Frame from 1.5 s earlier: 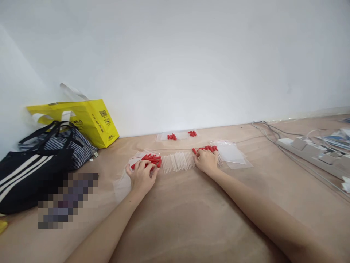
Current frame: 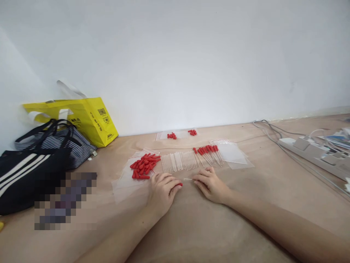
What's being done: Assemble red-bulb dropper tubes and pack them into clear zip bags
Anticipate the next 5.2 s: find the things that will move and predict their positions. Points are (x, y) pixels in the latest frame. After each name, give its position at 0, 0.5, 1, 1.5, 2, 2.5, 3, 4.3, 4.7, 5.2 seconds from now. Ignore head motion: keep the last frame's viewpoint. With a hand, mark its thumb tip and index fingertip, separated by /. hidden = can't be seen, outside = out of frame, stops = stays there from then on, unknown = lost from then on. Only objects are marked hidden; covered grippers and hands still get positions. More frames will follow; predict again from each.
red rubber bulb: (179, 185) (177, 183) (177, 190) (178, 190) (177, 188) (179, 185) (199, 151) hidden hidden hidden
clear glass dropper tube: (189, 180) (186, 183) (187, 187) (186, 188) (186, 186) (185, 185) (203, 159) hidden hidden hidden
clear glass dropper tube: hidden hidden hidden hidden hidden hidden hidden hidden (190, 162) (189, 181)
left hand: (180, 185)/(182, 185) (178, 183)/(180, 184) (181, 189)/(182, 192) (181, 190)/(183, 193) (181, 188)/(182, 189) (181, 186)/(183, 188) (160, 173)/(155, 165) (151, 168)/(149, 170) (151, 168)/(151, 171) (176, 181)/(176, 184)
right hand: (196, 182)/(192, 182) (194, 188)/(188, 186) (198, 185)/(192, 190) (194, 186)/(190, 191) (191, 185)/(188, 189) (189, 186)/(186, 189) (205, 158)/(203, 154) (197, 157)/(200, 160) (196, 166)/(197, 167) (196, 183)/(196, 182)

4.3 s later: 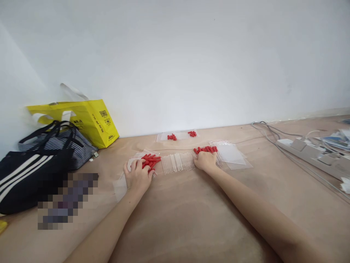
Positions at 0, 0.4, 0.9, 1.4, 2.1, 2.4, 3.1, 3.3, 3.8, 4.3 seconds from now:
clear glass dropper tube: hidden (190, 163) (189, 181) (188, 181) (188, 176) (187, 179) stops
left hand: (152, 169)/(150, 171) (151, 169)/(151, 172) (176, 181)/(176, 184) (181, 182)/(182, 183) (182, 179)/(184, 179) (181, 179)/(183, 181) (183, 182)/(184, 185) (182, 181)/(182, 182) (183, 184)/(184, 186) (181, 182)/(182, 183)
right hand: (196, 157)/(199, 160) (195, 167)/(197, 167) (196, 183)/(196, 182) (191, 181)/(194, 182) (193, 178)/(191, 179) (193, 181)/(190, 182) (191, 182)/(188, 183) (195, 180)/(190, 180) (194, 182)/(191, 185) (194, 181)/(189, 182)

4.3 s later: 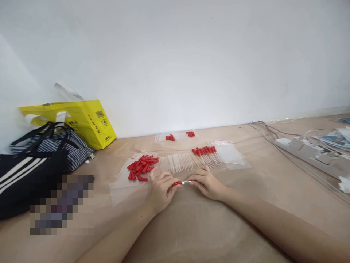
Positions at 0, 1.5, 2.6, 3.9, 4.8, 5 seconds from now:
red rubber bulb: hidden (160, 171) (175, 179) (177, 185) (189, 154) (192, 152)
clear glass dropper tube: hidden hidden (188, 174) (185, 182) (195, 161) hidden
left hand: (180, 184)/(180, 185) (160, 171)/(160, 171) (176, 179)/(177, 181) (180, 183)/(181, 186) (168, 174)/(165, 161) (156, 169)/(154, 165)
right hand: (192, 183)/(188, 183) (195, 160)/(197, 163) (195, 174)/(195, 177) (192, 182)/(186, 185) (197, 162)/(195, 162) (200, 157)/(199, 156)

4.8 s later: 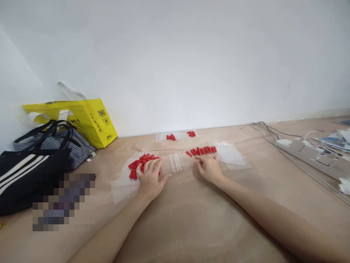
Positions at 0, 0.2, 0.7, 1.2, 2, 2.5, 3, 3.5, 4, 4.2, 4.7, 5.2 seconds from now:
red rubber bulb: hidden hidden (158, 169) (175, 182) (175, 178) (177, 183) (177, 186) (176, 184) (177, 179) (200, 152) (201, 150) hidden
clear glass dropper tube: hidden hidden hidden hidden (186, 178) (186, 182) (186, 184) (186, 182) (187, 179) (206, 160) (205, 158) hidden
left hand: (169, 173)/(165, 160) (156, 168)/(154, 164) (158, 169)/(156, 171) (173, 183)/(175, 183) (177, 180)/(179, 179) (180, 183)/(181, 185) (182, 185)/(182, 189) (181, 184)/(181, 187) (178, 180)/(179, 174) (159, 170)/(157, 164) (152, 175)/(153, 177) (152, 174)/(148, 173)
right hand: (198, 162)/(195, 161) (200, 156)/(200, 155) (190, 158)/(193, 161) (191, 158)/(194, 161) (194, 180)/(189, 180) (196, 182)/(189, 184) (194, 183)/(188, 187) (191, 184)/(188, 184) (192, 177)/(192, 180) (207, 156)/(206, 158) (205, 155)/(207, 156) (190, 160)/(194, 162)

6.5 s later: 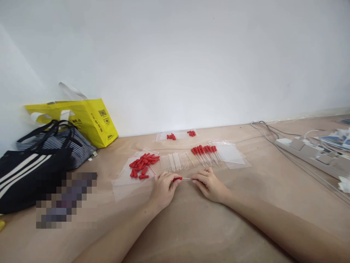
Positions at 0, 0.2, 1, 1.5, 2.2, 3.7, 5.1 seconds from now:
red rubber bulb: (178, 178) (177, 178) (178, 183) (178, 184) (200, 152) hidden hidden
clear glass dropper tube: (188, 179) (187, 179) (187, 183) (186, 182) (205, 159) hidden hidden
clear glass dropper tube: hidden hidden hidden hidden hidden (189, 154) (187, 183)
left hand: (179, 180)/(181, 180) (179, 179)/(181, 181) (182, 183)/(182, 186) (182, 183)/(182, 185) (170, 175)/(164, 161) (181, 187)/(182, 182) (181, 184)/(182, 187)
right hand: (195, 181)/(190, 182) (194, 181)/(190, 182) (198, 181)/(191, 184) (191, 182)/(187, 184) (203, 160)/(201, 159) (194, 157)/(194, 158) (200, 182)/(190, 184)

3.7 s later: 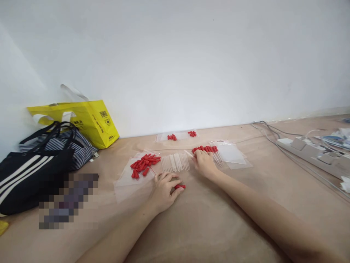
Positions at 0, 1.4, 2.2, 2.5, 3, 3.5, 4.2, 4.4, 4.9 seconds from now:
red rubber bulb: (180, 186) (179, 186) (179, 186) (181, 185) (202, 149) (200, 150) hidden hidden hidden
clear glass dropper tube: (190, 155) (188, 184) (187, 185) (187, 185) (207, 158) hidden hidden hidden hidden
red rubber bulb: hidden hidden hidden hidden hidden hidden (146, 165) (146, 165) (180, 184)
left hand: (182, 188)/(184, 183) (182, 185)/(184, 187) (183, 185)/(184, 188) (183, 186)/(183, 189) (156, 168)/(154, 161) (149, 168)/(146, 164) (147, 164)/(148, 163) (147, 163)/(148, 163) (176, 188)/(179, 185)
right hand: (195, 158)/(195, 158) (201, 183)/(191, 185) (194, 184)/(188, 186) (194, 185)/(189, 189) (208, 156)/(206, 153) (205, 155)/(204, 154) (187, 159)/(191, 161) (189, 159)/(191, 161) (193, 160)/(194, 161)

